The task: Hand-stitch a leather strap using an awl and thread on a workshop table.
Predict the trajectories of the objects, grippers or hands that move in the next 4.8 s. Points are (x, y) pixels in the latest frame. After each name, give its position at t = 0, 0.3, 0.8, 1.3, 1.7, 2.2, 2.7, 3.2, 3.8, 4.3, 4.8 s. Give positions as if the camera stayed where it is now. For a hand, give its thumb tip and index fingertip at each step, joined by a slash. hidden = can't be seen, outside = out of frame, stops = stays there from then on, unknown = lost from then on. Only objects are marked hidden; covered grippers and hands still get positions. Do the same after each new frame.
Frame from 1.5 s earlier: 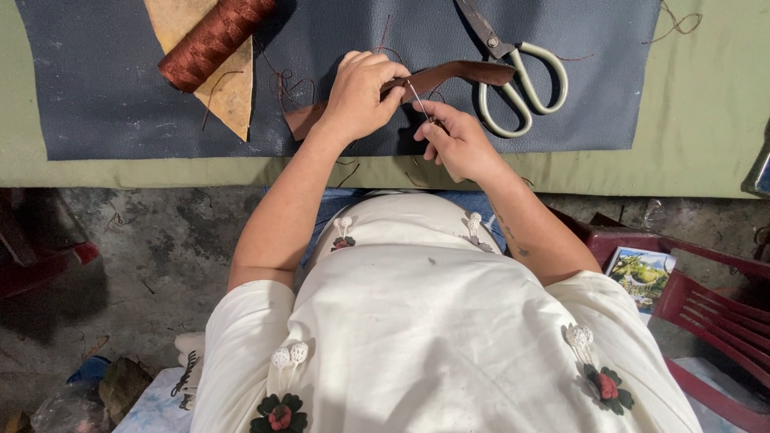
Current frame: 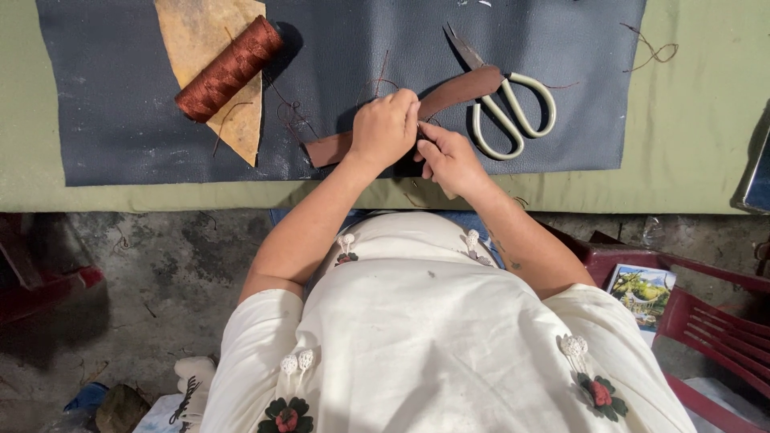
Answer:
brown leather strap: (411, 115) (413, 118) (416, 124) (410, 118) (394, 107) (401, 105) (400, 110) (395, 114) (406, 100) (415, 100) (414, 99)
wooden-handled stitching awl: (426, 141) (426, 141) (427, 145) (426, 138) (415, 135) (415, 138) (412, 139) (413, 140) (423, 128) (432, 119) (430, 137)
brown stitching thread: (433, 120) (433, 120) (433, 120) (433, 120) (433, 120) (404, 104) (398, 100) (404, 87) (430, 106) (421, 91) (423, 83)
left hand: (416, 106)/(411, 108) (420, 113)/(414, 115) (421, 122)/(415, 123) (417, 125)/(414, 108) (400, 125)/(391, 118) (399, 91)/(405, 89) (391, 83)/(389, 86) (409, 43)/(416, 56) (461, 156)/(463, 124) (464, 178)/(457, 138) (415, 104)/(411, 80)
right hand: (423, 141)/(413, 121) (423, 143)/(414, 120) (424, 146)/(412, 128) (424, 143)/(414, 136) (409, 139)/(402, 114) (407, 143)/(403, 118) (403, 145)/(397, 126) (405, 145)/(400, 124) (411, 139)/(415, 134) (420, 127)/(416, 109) (420, 132)/(414, 113)

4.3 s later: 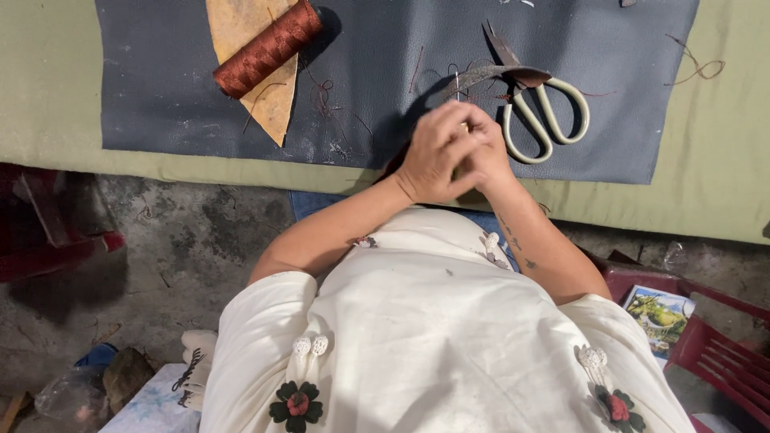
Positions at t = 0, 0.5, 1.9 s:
wooden-handled stitching awl: (462, 114) (459, 133) (453, 136)
left hand: (490, 176)/(488, 134) (447, 97)/(446, 73) (450, 110)/(455, 82)

